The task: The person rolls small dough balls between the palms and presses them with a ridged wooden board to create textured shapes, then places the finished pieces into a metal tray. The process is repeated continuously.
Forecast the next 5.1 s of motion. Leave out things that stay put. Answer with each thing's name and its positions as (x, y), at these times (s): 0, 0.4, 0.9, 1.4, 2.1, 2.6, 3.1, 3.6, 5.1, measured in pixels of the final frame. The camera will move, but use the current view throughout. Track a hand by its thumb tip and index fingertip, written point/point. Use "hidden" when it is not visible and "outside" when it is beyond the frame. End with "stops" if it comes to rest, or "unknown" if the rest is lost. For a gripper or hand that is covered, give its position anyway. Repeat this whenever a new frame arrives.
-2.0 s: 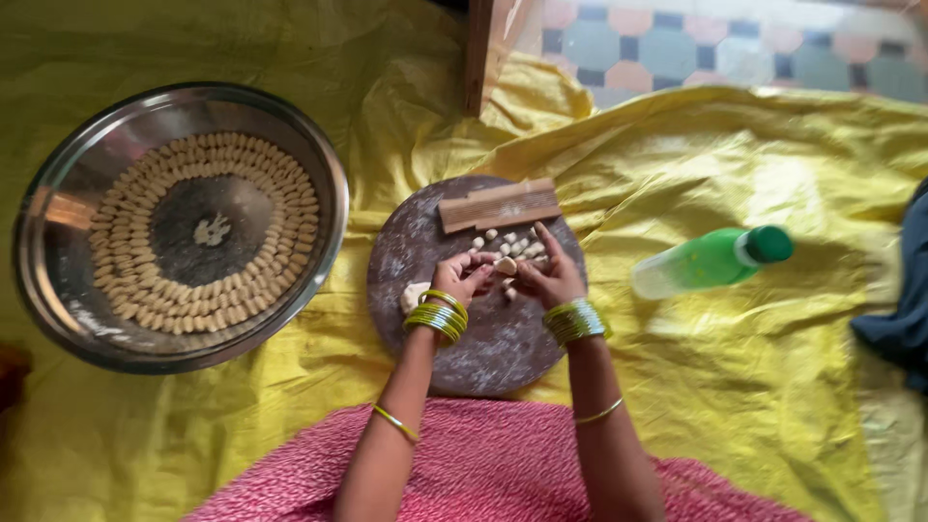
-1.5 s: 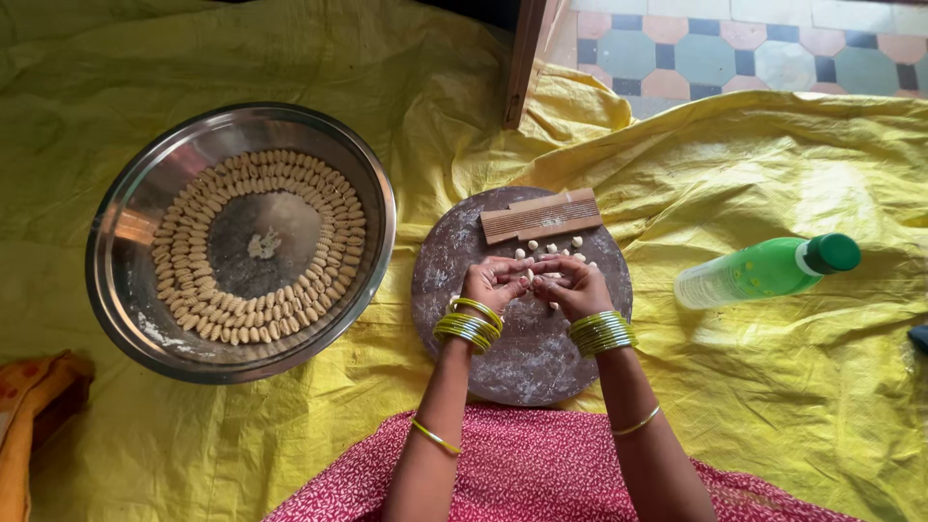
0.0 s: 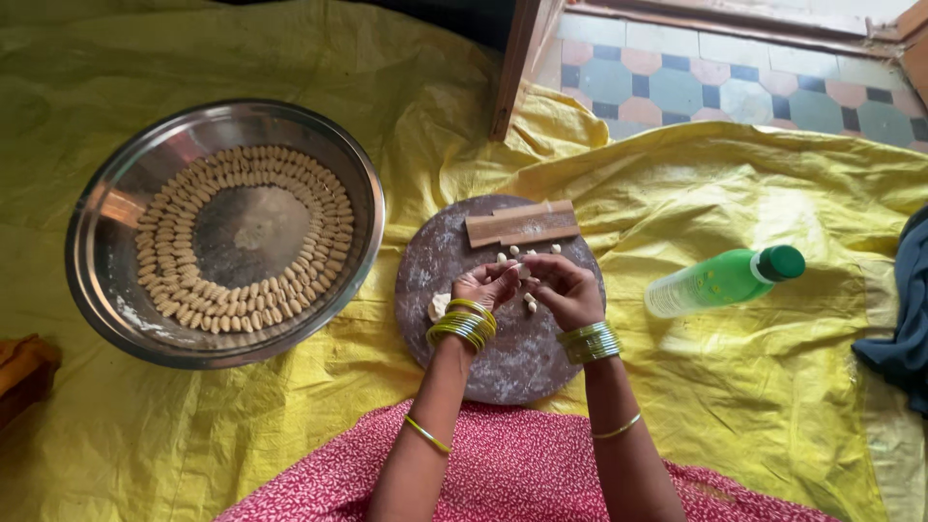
small dough ball: (519, 270) (526, 269) (542, 269) (507, 262) (536, 261) (518, 251) (522, 281) (522, 293) (504, 277)
left hand: (513, 268)/(514, 262) (527, 277)/(514, 265) (538, 274)/(537, 273) (513, 263)/(513, 251) (538, 265)/(537, 258) (521, 252)/(519, 249) (517, 277)/(520, 272) (520, 290)/(519, 287) (503, 267)/(503, 268)
right hand: (529, 286)/(526, 257) (539, 278)/(538, 265) (550, 271)/(548, 265) (517, 275)/(515, 268) (550, 273)/(547, 261) (524, 276)/(524, 256) (525, 293)/(516, 268) (527, 306)/(525, 287) (511, 295)/(514, 277)

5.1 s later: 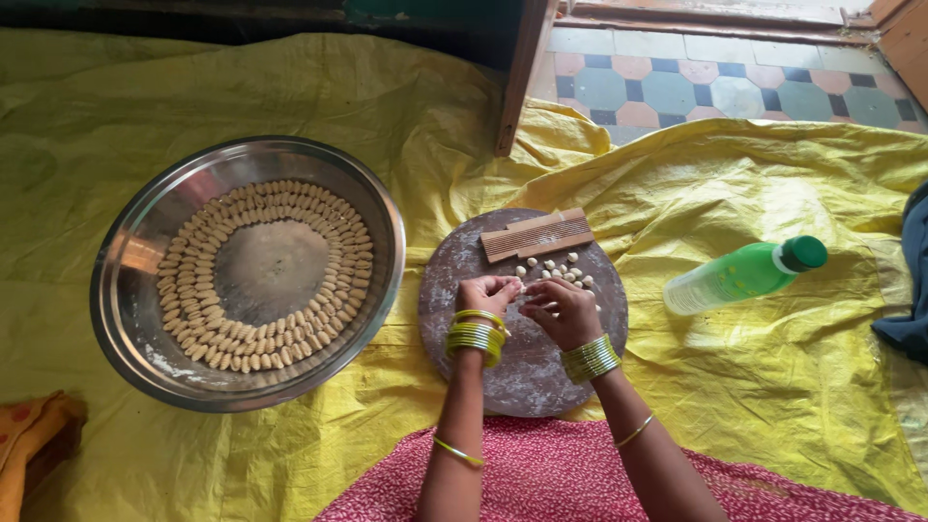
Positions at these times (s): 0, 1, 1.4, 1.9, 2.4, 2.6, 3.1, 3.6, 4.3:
left hand: (518, 281)/(518, 283) (549, 371)/(541, 342) (562, 414)/(556, 389) (561, 350)/(554, 333) (488, 322)/(488, 324) (490, 324)/(486, 326) (516, 302)/(523, 309) (522, 305)/(514, 291) (525, 293)/(523, 299)
right hand: (527, 310)/(530, 292) (499, 337)/(502, 319) (489, 333)/(499, 318) (500, 331)/(508, 321) (503, 340)/(511, 343) (506, 341)/(505, 340) (530, 305)/(524, 296) (528, 307)/(530, 278) (534, 291)/(529, 290)

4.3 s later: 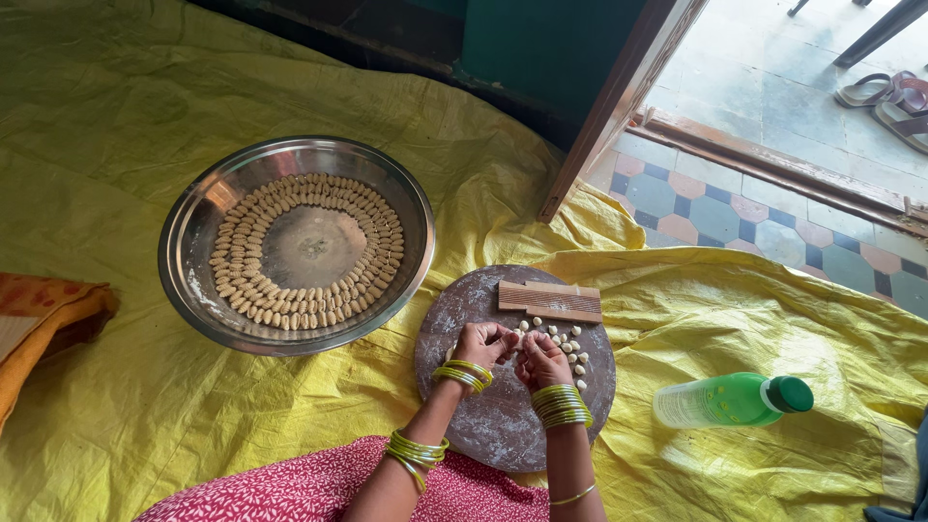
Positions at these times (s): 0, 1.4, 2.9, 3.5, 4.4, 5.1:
small dough ball: (519, 336) (519, 339) (531, 331) (535, 326) (511, 320) (523, 340)
left hand: (519, 334)/(516, 340) (516, 341)/(513, 333) (529, 335)/(529, 323) (535, 334)/(534, 326) (511, 320)/(515, 310) (524, 339)/(521, 341)
right hand: (529, 338)/(525, 336) (525, 343)/(517, 335) (537, 341)/(541, 327) (542, 336)/(544, 323) (526, 337)/(523, 326) (523, 350)/(526, 334)

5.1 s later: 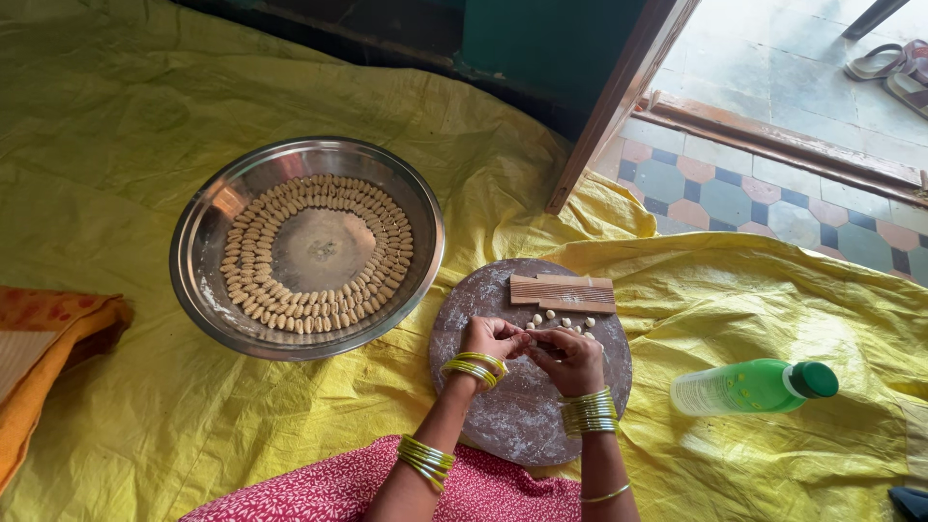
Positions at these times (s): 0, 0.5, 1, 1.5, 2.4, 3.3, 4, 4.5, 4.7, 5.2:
small dough ball: (528, 336) (587, 342) hidden hidden hidden hidden hidden hidden hidden hidden
left hand: (529, 335)/(525, 337) (520, 328)/(517, 331) (517, 335)/(515, 326) (490, 352)/(487, 335) (503, 388)/(494, 361) (529, 331)/(525, 328) (534, 323)/(534, 310) (528, 325)/(530, 315) stops
right hand: (528, 347)/(531, 330) (588, 341)/(590, 340) (574, 344)/(571, 326) (511, 352)/(509, 349) (581, 326)/(581, 311) (552, 333)/(550, 317) (540, 332)/(537, 322) (539, 332)/(542, 313) (536, 334)/(540, 317) (540, 331)/(546, 320)

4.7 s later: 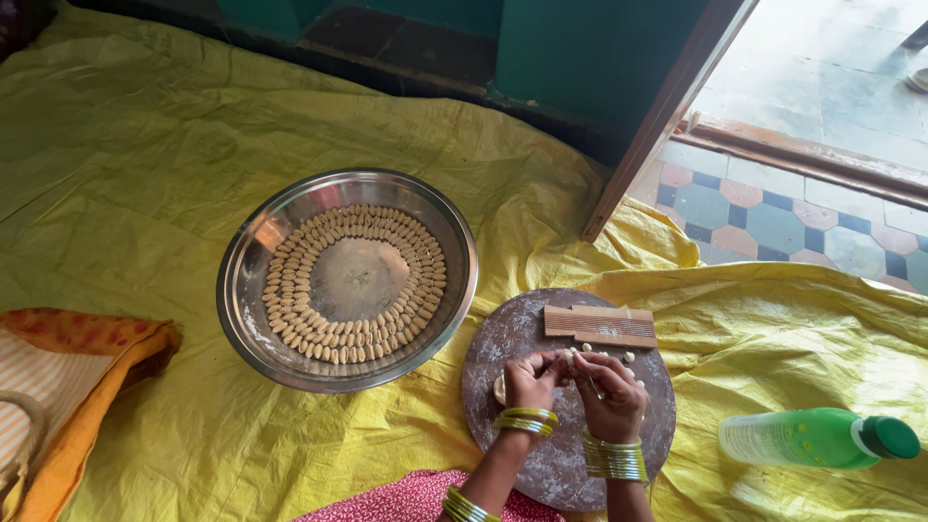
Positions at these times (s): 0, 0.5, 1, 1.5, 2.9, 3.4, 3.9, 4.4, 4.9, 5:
small dough ball: (571, 354) (572, 355) (530, 339) (558, 387) (569, 385) (558, 394) (633, 411) hidden hidden hidden
left hand: (568, 357)/(571, 352) (571, 364)/(570, 356) (537, 341)/(550, 339) (559, 393)/(562, 392) (557, 376)/(554, 376) (554, 390)/(552, 391) (557, 375)/(552, 376) (552, 386)/(548, 378) (536, 395)/(528, 378) (530, 402)/(523, 386)
right hand: (574, 373)/(577, 355) (578, 371)/(584, 360) (563, 370)/(577, 334) (575, 398)/(564, 380) (560, 404)/(563, 372) (567, 397)/(562, 406) (634, 411)/(643, 414) (570, 396)/(566, 375) (572, 393)/(582, 386) (562, 393)/(570, 382)

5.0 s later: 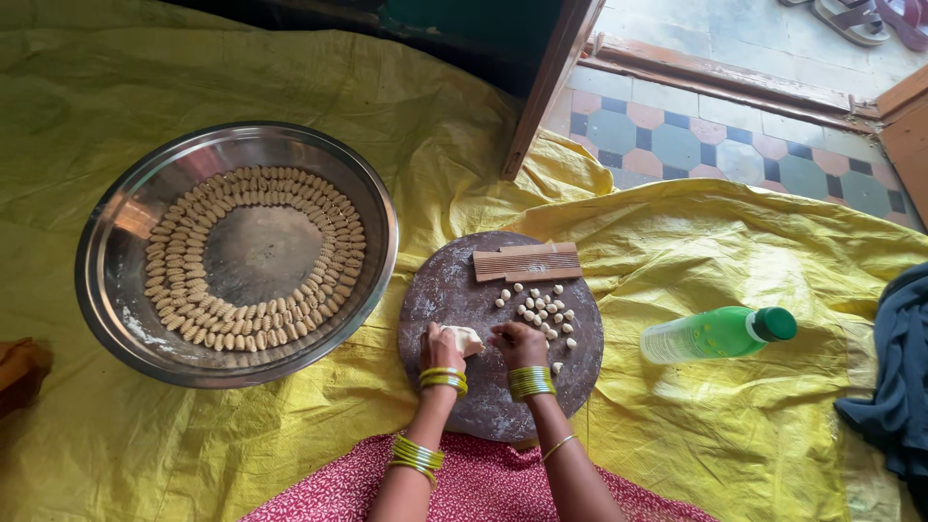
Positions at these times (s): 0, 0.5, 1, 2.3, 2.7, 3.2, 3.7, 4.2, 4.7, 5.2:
small dough ball: hidden hidden hidden (497, 314) (501, 329) (506, 327) (495, 323) (523, 319) (517, 334) (483, 309)
left hand: (459, 353)/(451, 338) (456, 347)/(450, 339) (453, 339)/(449, 336) (490, 323)/(490, 323) (498, 336)/(487, 310) (502, 334)/(500, 324) (485, 324)/(485, 318) (520, 338)/(518, 322) (511, 338)/(510, 325) (483, 316)/(491, 306)
right hand: (488, 339)/(495, 327) (475, 343)/(481, 337) (519, 321)/(518, 315) (504, 328)/(506, 313) (509, 340)/(505, 325) (513, 329)/(509, 318) (500, 334)/(503, 323) (527, 326)/(529, 313) (526, 338)/(528, 326) (492, 335)/(485, 312)

